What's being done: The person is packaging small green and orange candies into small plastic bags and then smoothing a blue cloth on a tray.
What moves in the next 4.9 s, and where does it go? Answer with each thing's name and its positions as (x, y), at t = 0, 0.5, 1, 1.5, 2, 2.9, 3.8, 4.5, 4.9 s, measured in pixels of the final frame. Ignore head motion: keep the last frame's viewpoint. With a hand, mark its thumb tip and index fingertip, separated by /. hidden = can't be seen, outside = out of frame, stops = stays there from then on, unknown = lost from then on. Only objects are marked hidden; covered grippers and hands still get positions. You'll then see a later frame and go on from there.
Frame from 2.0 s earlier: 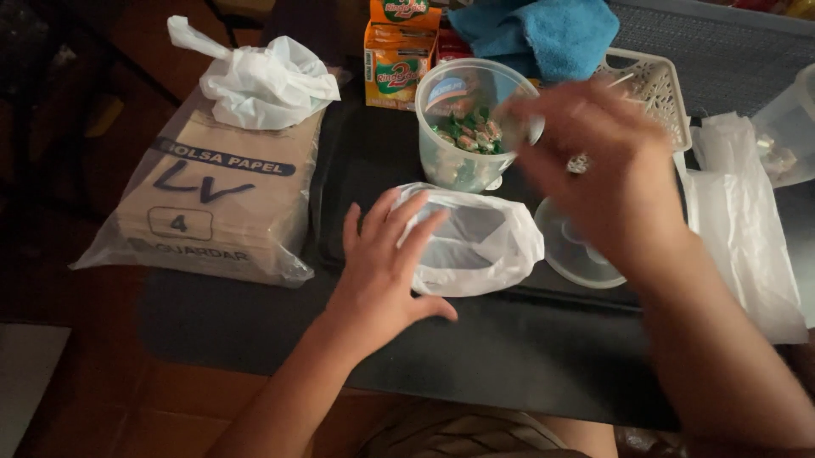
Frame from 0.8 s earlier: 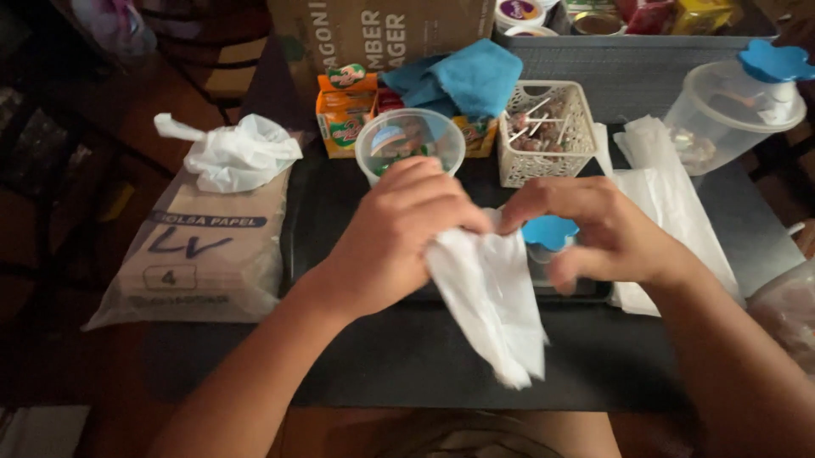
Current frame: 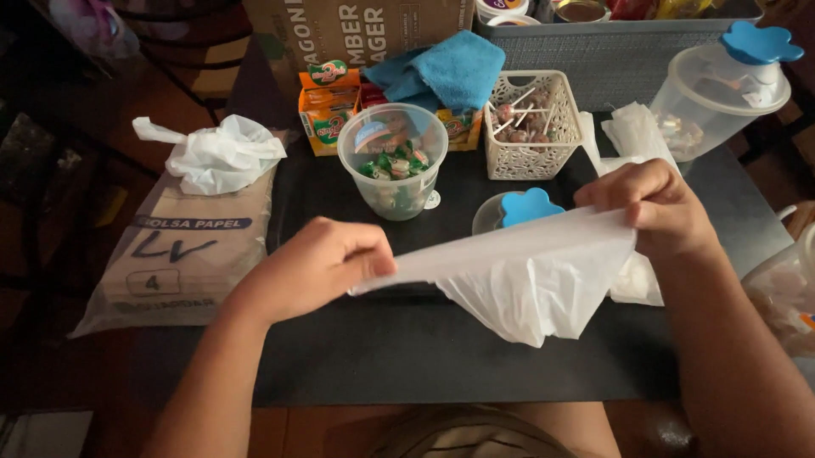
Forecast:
white plastic bag: (528, 271) (491, 226) (463, 210) (437, 261) (451, 274) (474, 263) (716, 189) (699, 182) (672, 188)
left hand: (398, 267)/(383, 281) (473, 274)/(500, 278) (431, 250)/(410, 221) (406, 197)/(416, 217) (344, 228)/(342, 237) (313, 194)/(310, 195) (715, 98)/(740, 105) (598, 277)/(601, 276) (635, 251)/(615, 220)
right hand: (628, 215)/(631, 235) (554, 168)/(546, 200) (541, 181)/(540, 206) (524, 230)/(513, 187) (545, 245)/(554, 241) (582, 240)/(582, 237) (651, 292)/(669, 251) (656, 262)/(669, 216) (603, 276)/(618, 239)

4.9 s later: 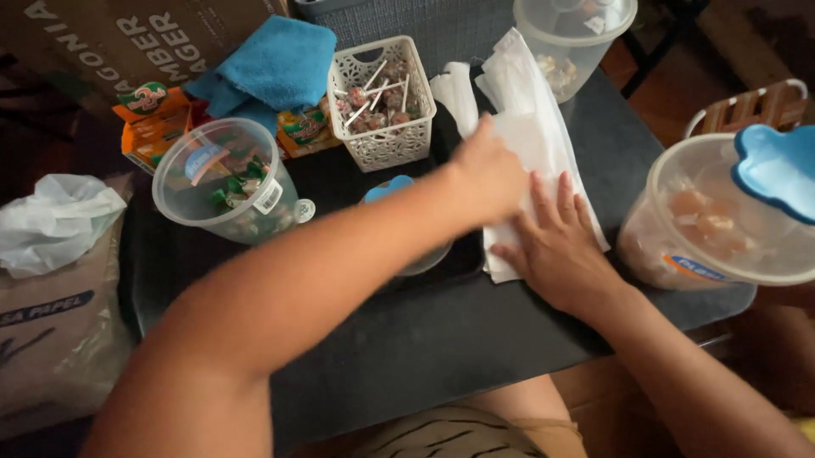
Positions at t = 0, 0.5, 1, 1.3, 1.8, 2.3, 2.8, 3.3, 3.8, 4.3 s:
white plastic bag: (528, 146) (516, 130) (534, 169) (516, 149) (493, 181) stops
white plastic bag: (53, 225) (53, 225) (53, 225) (53, 225) (67, 211) outside (249, 288) (271, 276) (255, 277) (274, 278)
left hand: (530, 212)/(507, 183) (566, 169)/(560, 175) (545, 125)/(504, 86) (508, 244)/(492, 203) (3, 207)/outside outside (110, 296)/(105, 312) (179, 267)/(177, 263) (222, 324)/(160, 284) (210, 336)/(200, 321)
right hand: (497, 250)/(507, 205) (482, 258)/(503, 230) (494, 269)/(495, 225) (512, 258)/(506, 202) (374, 288)/(343, 256) (205, 266)/(181, 263) (264, 269)/(250, 248) (258, 260)/(252, 251) (244, 272)/(241, 260) (229, 211)/(250, 213)

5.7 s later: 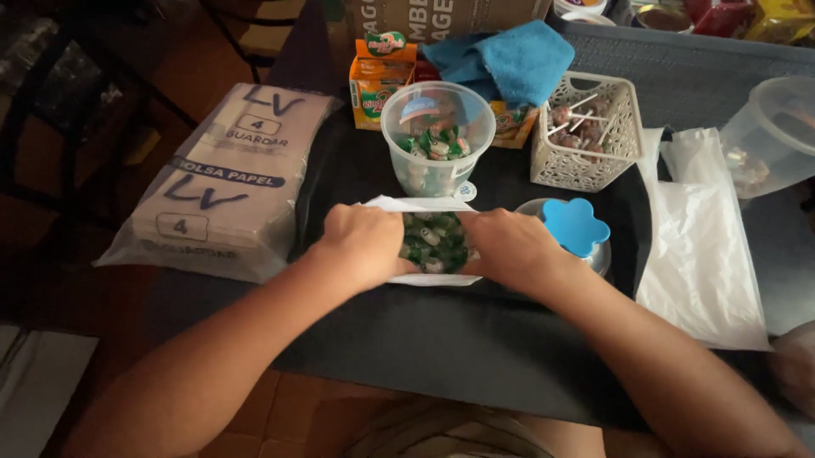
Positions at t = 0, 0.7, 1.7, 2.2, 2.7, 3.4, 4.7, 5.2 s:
white plastic bag: (433, 242) (435, 236) (399, 233) (413, 238) (403, 230) (397, 226) (415, 230) (399, 225)
green wrapped candies: (434, 242) (435, 229) (416, 242) (419, 236) (414, 241) (408, 251) (412, 227) (406, 225)
left hand: (416, 267)/(388, 235) (388, 218)/(393, 199) (411, 300)/(426, 273) (412, 302)/(427, 277) (410, 298)/(427, 272) (408, 290)/(425, 271) (411, 300)/(405, 272) (410, 301)/(414, 272)
right hand: (465, 270)/(474, 234) (479, 246)/(465, 199) (434, 225)/(446, 226) (444, 201)/(439, 199) (442, 242)/(437, 232) (423, 247)/(417, 241) (438, 172)/(431, 164) (420, 247)/(405, 223)

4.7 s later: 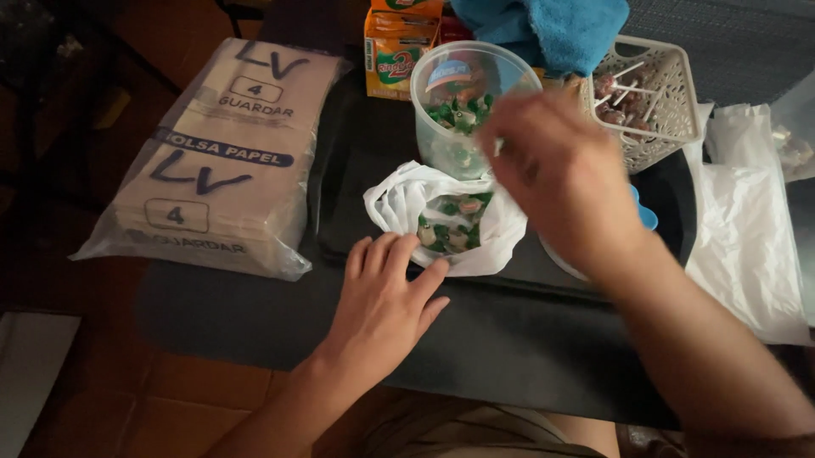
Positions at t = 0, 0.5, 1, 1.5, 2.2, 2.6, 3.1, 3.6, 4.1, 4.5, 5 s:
white plastic bag: (446, 219) (428, 213) (435, 220) (430, 219) (431, 215) (450, 216) (434, 216) (436, 219) (436, 217) (437, 217) (467, 218)
green wrapped candies: (455, 221) (437, 213) (457, 220) (456, 204) (450, 219) (471, 216) (459, 217) (451, 210) (446, 210) (448, 212) (473, 197)
left hand: (441, 295)/(437, 267) (439, 296)/(446, 266) (483, 333)/(498, 276) (489, 335)/(480, 274) (473, 301)/(496, 275) (472, 301)/(496, 277) (481, 309)/(496, 262) (500, 312)/(515, 267) (502, 315)/(509, 269) (504, 318)/(510, 269) (457, 238)/(459, 233)
right hand: (487, 157)/(482, 147) (448, 236)/(432, 209) (486, 192)/(484, 200) (468, 207)/(459, 198) (478, 248)/(470, 243) (495, 167)/(511, 183) (478, 210)/(483, 216) (478, 236)/(471, 236) (481, 212)/(474, 211) (483, 222)/(483, 231) (505, 162)/(505, 154)

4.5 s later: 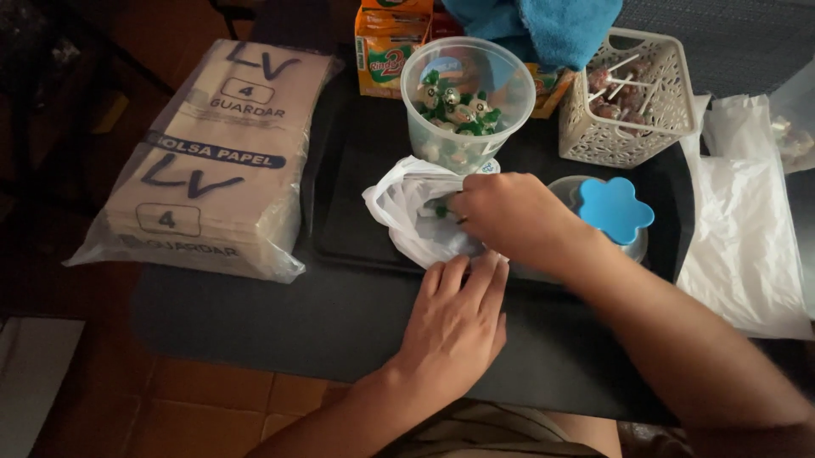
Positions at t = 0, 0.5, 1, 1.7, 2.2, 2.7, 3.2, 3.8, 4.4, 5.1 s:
white plastic bag: (430, 212) (460, 212) (445, 232) (468, 222) (459, 213) (456, 191) (444, 196) (487, 183) (505, 212) (579, 257)
green wrapped candies: (442, 207) (465, 191) (442, 210) hidden hidden hidden hidden hidden hidden hidden
left hand: (499, 312)/(503, 262) (450, 233)/(452, 228) (423, 221)/(429, 189) (421, 220)/(425, 189) (415, 204)/(434, 196) (469, 227)/(478, 224) (482, 259)/(472, 248) (517, 226)/(502, 220) (456, 199)/(413, 221) (490, 146)/(453, 191)
right hand: (477, 217)/(478, 225) (496, 155)/(496, 147) (450, 231)/(452, 197) (489, 94)/(483, 26) (484, 213)/(468, 214) (501, 221)/(495, 202) (500, 206)/(503, 183) (584, 220)/(594, 202) (582, 283)/(604, 284) (721, 226)/(702, 237)

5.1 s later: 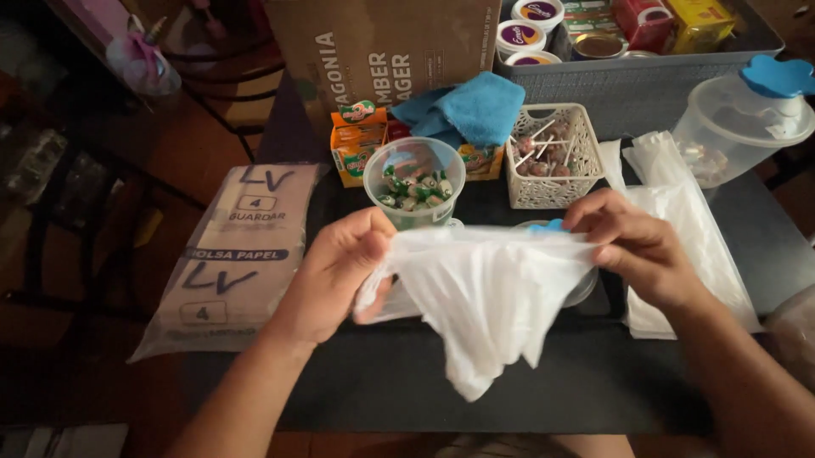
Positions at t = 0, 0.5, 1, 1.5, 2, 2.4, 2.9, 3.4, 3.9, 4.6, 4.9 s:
white plastic bag: (484, 293) (528, 280) (501, 278) (502, 276) (490, 241) (505, 287) (535, 330) (530, 316) (568, 363) (708, 238) (695, 232)
left hand: (380, 236)/(380, 262) (385, 233)/(389, 261) (500, 333)/(505, 323) (508, 380)/(521, 376) (474, 300)/(462, 297) (367, 248)/(354, 269) (375, 261)/(372, 292) (374, 208)/(379, 190) (465, 274)/(448, 270) (629, 252)/(665, 255) (656, 260)/(664, 263)
right hand: (599, 250)/(593, 260) (614, 244)/(597, 228) (571, 248)/(566, 238) (580, 329)/(555, 327) (534, 247)/(530, 248) (619, 251)/(622, 252) (622, 262)/(615, 251) (641, 275)/(627, 256) (693, 372)/(671, 365) (734, 340)/(739, 314) (695, 317)/(684, 288)

